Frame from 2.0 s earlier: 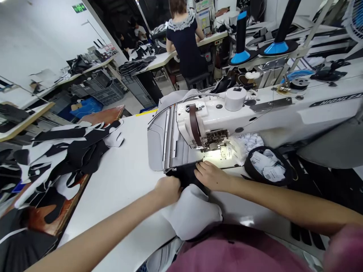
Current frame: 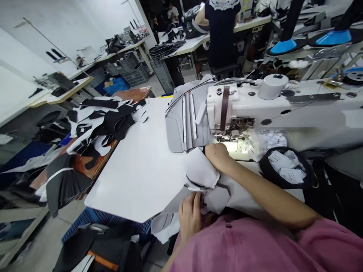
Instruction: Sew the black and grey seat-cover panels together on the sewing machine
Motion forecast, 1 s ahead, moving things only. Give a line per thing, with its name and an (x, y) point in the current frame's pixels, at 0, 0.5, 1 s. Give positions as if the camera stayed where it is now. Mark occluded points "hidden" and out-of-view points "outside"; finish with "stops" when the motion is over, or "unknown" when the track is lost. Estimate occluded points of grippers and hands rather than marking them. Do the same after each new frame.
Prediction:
black and grey seat cover with orange stripe: (200, 181) (181, 209) (191, 210)

